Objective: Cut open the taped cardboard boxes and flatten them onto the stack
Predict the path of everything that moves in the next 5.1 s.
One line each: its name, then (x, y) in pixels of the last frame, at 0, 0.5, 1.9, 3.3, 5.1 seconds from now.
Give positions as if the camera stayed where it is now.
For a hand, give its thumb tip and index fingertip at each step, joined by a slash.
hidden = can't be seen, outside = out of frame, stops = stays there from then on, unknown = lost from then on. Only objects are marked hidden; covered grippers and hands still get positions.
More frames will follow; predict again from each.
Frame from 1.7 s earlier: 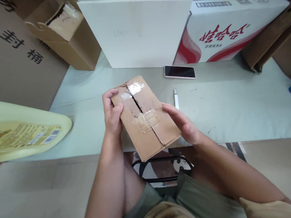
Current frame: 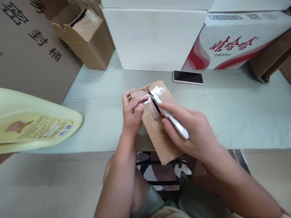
small taped cardboard box: (160, 123) (160, 123) (161, 123) (158, 99) (159, 103)
white utility knife: (171, 117) (173, 120) (228, 138) (204, 108) (215, 103)
left hand: (143, 104)/(148, 100) (143, 104)/(148, 101) (141, 103)/(147, 100) (125, 95)/(131, 96) unknown
right hand: (165, 120)/(156, 109) (166, 121)/(157, 111) (185, 121)/(185, 127) (195, 105)/(192, 103) (199, 99)/(207, 100)

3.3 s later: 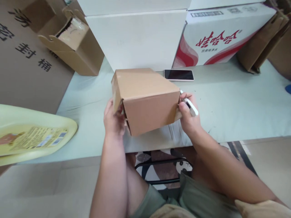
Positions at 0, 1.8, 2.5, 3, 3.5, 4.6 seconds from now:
small taped cardboard box: (146, 100) (149, 104) (142, 111) (150, 123) (153, 130) (137, 90)
white utility knife: (190, 105) (203, 99) (197, 98) (195, 96) (199, 100) hidden
right hand: (179, 104)/(180, 101) (187, 96)/(195, 97) (182, 95)/(191, 95) (185, 96)/(190, 92) (179, 96)/(179, 100) (173, 102)/(174, 103)

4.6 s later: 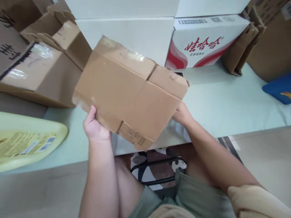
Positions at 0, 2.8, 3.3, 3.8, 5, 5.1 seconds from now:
small taped cardboard box: (130, 92) (252, 38) (254, 40) (261, 36) (249, 44) (249, 44)
left hand: (93, 104)/(96, 100) (122, 101)/(120, 107) (122, 101)/(120, 107) (118, 102)/(117, 107) (76, 115)/(78, 124) (72, 116)/(74, 125)
right hand: (165, 103)/(166, 104) (234, 63)/(243, 51) (228, 72)/(236, 64) (241, 62)/(248, 55) (148, 78)/(143, 76) (125, 85)/(118, 82)

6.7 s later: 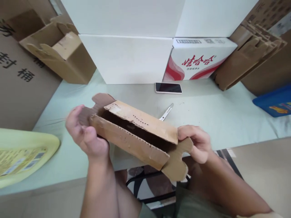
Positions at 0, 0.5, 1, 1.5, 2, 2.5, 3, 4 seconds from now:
taped cardboard box with notched flaps: (134, 136) (143, 127) (141, 122) (140, 124) (139, 125) (141, 125) (129, 109) (132, 127)
left hand: (89, 126)/(86, 110) (82, 137)/(91, 132) (86, 138)/(90, 137) (96, 133)/(91, 135) (107, 121)/(104, 114) (114, 119)/(118, 115) (88, 120)/(95, 121) (108, 113)/(112, 116)
right hand: (183, 141)/(179, 144) (185, 135)/(171, 118) (171, 129)/(169, 114) (169, 128)/(174, 112) (173, 136)/(165, 124) (172, 135)/(165, 120) (168, 136)/(158, 113) (158, 150)/(153, 148)

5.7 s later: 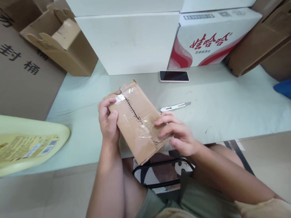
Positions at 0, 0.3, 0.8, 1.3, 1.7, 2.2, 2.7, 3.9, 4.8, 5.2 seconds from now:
white utility knife: (175, 107) (175, 107) (177, 95) (151, 119) (149, 119) (155, 122) (154, 122) (165, 114) (166, 110) (164, 113)
taped cardboard box with notched flaps: (137, 121) (138, 122) (150, 124) (156, 130) (154, 132) (155, 131) (155, 131) hidden (157, 130) (157, 130)
left hand: (116, 110)/(114, 102) (115, 110)/(113, 103) (123, 110)/(122, 102) (131, 117)/(135, 105) stops
right hand: (170, 144)/(159, 140) (179, 109)/(175, 102) (181, 104)/(181, 104) (154, 116)/(155, 104) (153, 115)/(148, 108) (155, 118)/(147, 110) (154, 118)/(147, 111) (157, 112)/(149, 105) (153, 108)/(148, 101) (154, 111)/(149, 107)

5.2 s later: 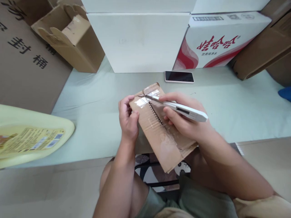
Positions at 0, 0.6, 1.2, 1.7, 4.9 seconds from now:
white utility knife: (180, 108) (177, 110) (193, 115) (189, 126) hidden
taped cardboard box with notched flaps: (162, 128) (163, 128) (159, 129) (158, 132) (149, 100)
left hand: (137, 110)/(133, 99) (138, 110)/(132, 99) (127, 107)/(130, 98) (130, 102)/(130, 104) (114, 95)/(116, 91)
right hand: (162, 108)/(157, 104) (162, 109)/(156, 105) (170, 118)/(159, 110) (166, 130)/(159, 125) (169, 118)/(177, 87)

